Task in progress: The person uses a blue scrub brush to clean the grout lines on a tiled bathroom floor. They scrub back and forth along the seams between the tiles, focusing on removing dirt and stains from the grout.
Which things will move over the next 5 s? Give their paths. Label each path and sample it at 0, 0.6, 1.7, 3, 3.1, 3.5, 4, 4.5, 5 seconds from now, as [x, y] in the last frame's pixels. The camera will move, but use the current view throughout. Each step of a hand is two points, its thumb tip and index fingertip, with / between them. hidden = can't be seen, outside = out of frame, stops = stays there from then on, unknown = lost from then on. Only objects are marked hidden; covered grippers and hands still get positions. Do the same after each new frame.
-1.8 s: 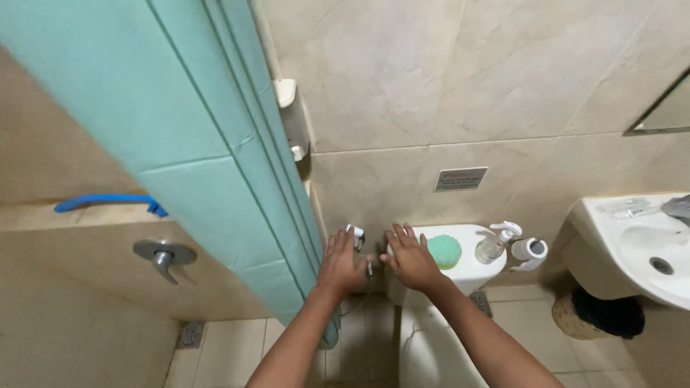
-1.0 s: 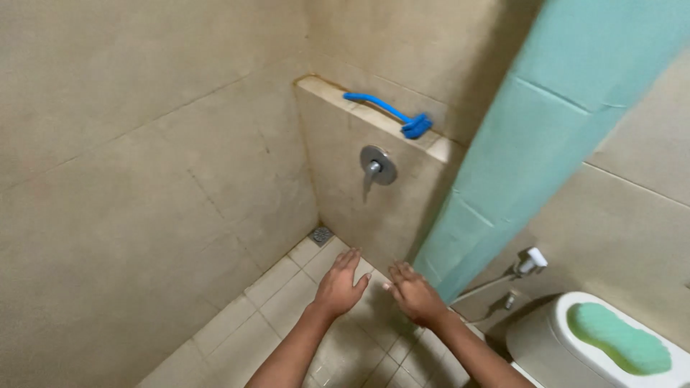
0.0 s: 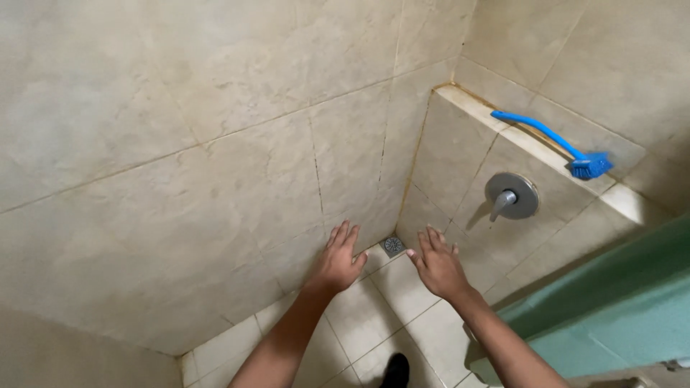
blue long-handled scrub brush: [555, 137] [555, 137] [555, 137] [537, 163] [541, 161] [537, 184] [481, 245] [428, 315] outside
left hand: [365, 253]/[355, 225] [415, 177]/[411, 154] [515, 144]/[527, 129] [499, 163]/[506, 159] [502, 164]/[504, 162] [497, 198]/[499, 207] [443, 251]/[451, 259] [389, 305]/[396, 320] outside
right hand: [409, 253]/[421, 232] [447, 184]/[465, 171] [534, 150]/[557, 143] [553, 186]/[550, 172] [556, 179]/[552, 168] [558, 201]/[565, 182] [499, 248]/[500, 246] [447, 324]/[454, 322] outside

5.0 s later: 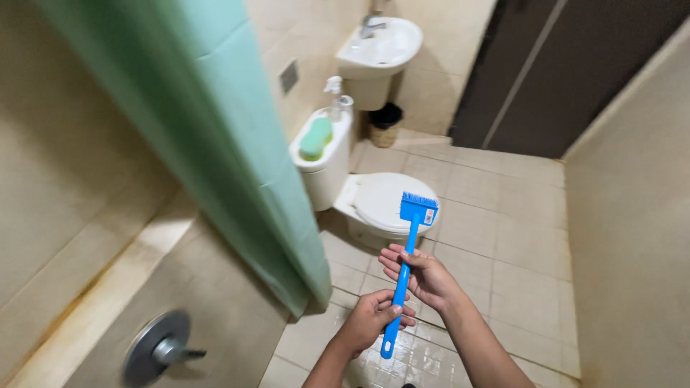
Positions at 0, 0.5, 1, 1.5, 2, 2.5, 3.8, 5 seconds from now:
blue long-handled scrub brush: [405, 267] [523, 275] [580, 328] outside outside outside outside outside
left hand: [400, 307]/[408, 301] [504, 307]/[513, 306] [539, 338]/[554, 345] outside outside outside outside outside
right hand: [404, 251]/[391, 246] [529, 260]/[513, 250] [594, 321]/[589, 309] outside outside outside outside outside

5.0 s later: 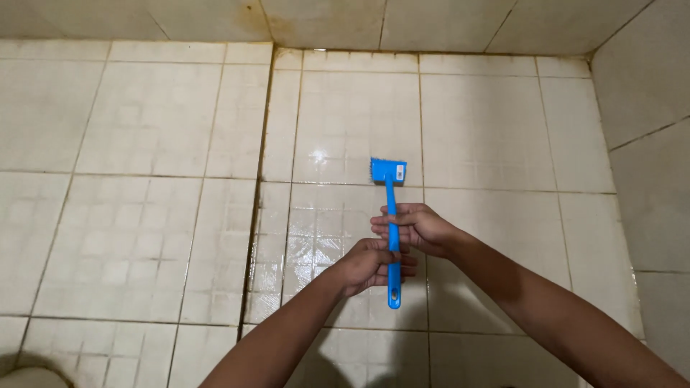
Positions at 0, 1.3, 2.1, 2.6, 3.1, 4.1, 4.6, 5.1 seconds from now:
blue long-handled scrub brush: [392, 228] [385, 220] [390, 239] [391, 207] [389, 233] [383, 197] [385, 253] [374, 229]
left hand: [395, 256]/[408, 254] [391, 257]/[395, 265] [397, 275]/[403, 281] [398, 240]/[404, 246] [396, 267]/[401, 274] [393, 228]/[399, 236] [394, 288]/[403, 293] [381, 260]/[390, 269]
right hand: [393, 214]/[381, 210] [381, 214]/[375, 217] [386, 230]/[380, 233] [390, 198]/[385, 201] [386, 222]/[382, 226] [383, 179]/[377, 185] [382, 231]/[375, 236] [372, 209]/[367, 213]

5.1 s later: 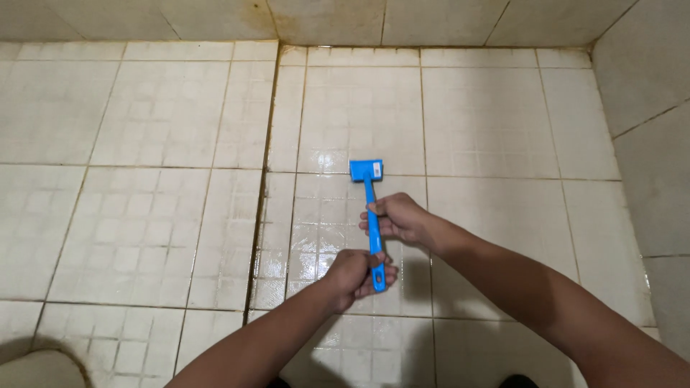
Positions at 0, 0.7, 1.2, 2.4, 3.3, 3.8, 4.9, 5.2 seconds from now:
blue long-handled scrub brush: [373, 223] [373, 252] [365, 232] [368, 246] [358, 243] [360, 257] [349, 246] [350, 242]
left hand: [380, 254]/[389, 262] [379, 292]/[391, 294] [368, 267]/[379, 270] [377, 284]/[386, 287] [366, 270]/[375, 276] [370, 285]/[379, 293] [356, 271]/[368, 280] [362, 274]/[372, 275]
right hand: [371, 204]/[366, 208] [369, 235]/[365, 239] [364, 214]/[358, 220] [365, 231]/[359, 237] [356, 228]/[350, 233] [357, 243]/[352, 249] [346, 230]/[342, 236] [346, 224]/[342, 231]

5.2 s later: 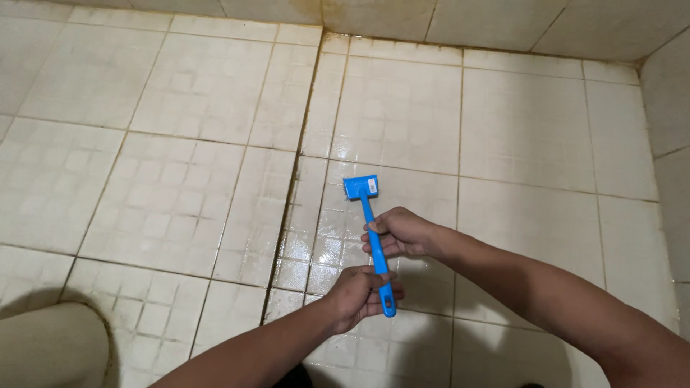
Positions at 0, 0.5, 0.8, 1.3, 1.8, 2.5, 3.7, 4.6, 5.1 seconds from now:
blue long-handled scrub brush: [375, 241] [374, 189] [371, 178] [372, 175] [351, 184] [350, 213] [334, 222] [331, 184] [338, 226]
left hand: [386, 276]/[395, 278] [376, 214]/[386, 215] [375, 203]/[385, 205] [378, 198]/[384, 200] [360, 209]/[365, 211] [359, 238]/[367, 242] [345, 243]/[350, 251] [337, 205]/[342, 211] [350, 248]/[356, 255]
right hand: [372, 223]/[366, 230] [372, 170]/[365, 179] [371, 160]/[363, 170] [371, 158]/[367, 167] [348, 167]/[342, 174] [344, 195]/[342, 202] [328, 204]/[326, 212] [329, 169]/[326, 174] [331, 208]/[330, 217]

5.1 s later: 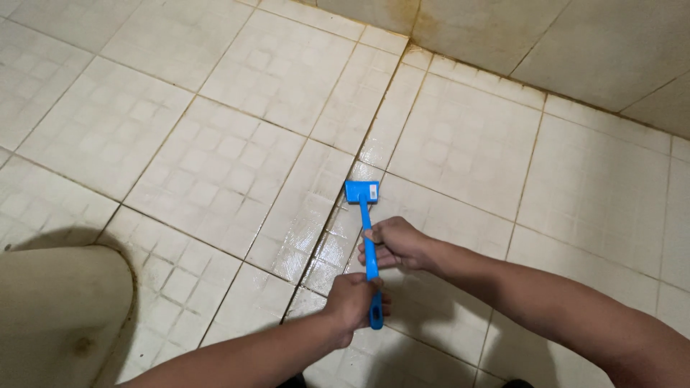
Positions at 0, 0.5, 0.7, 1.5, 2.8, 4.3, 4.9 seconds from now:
blue long-handled scrub brush: [370, 251] [378, 205] [387, 187] [377, 258] [387, 228] [392, 195] [395, 264]
left hand: [378, 280]/[382, 289] [382, 233]/[385, 239] [393, 212]/[395, 217] [388, 294]/[394, 299] [393, 261]/[397, 265] [396, 224]/[399, 227] [405, 297]/[408, 304]
right hand: [367, 230]/[362, 238] [379, 187]/[374, 192] [391, 172]/[384, 175] [371, 241]/[369, 246] [385, 212]/[379, 218] [392, 180]/[387, 185] [392, 244]/[387, 251]

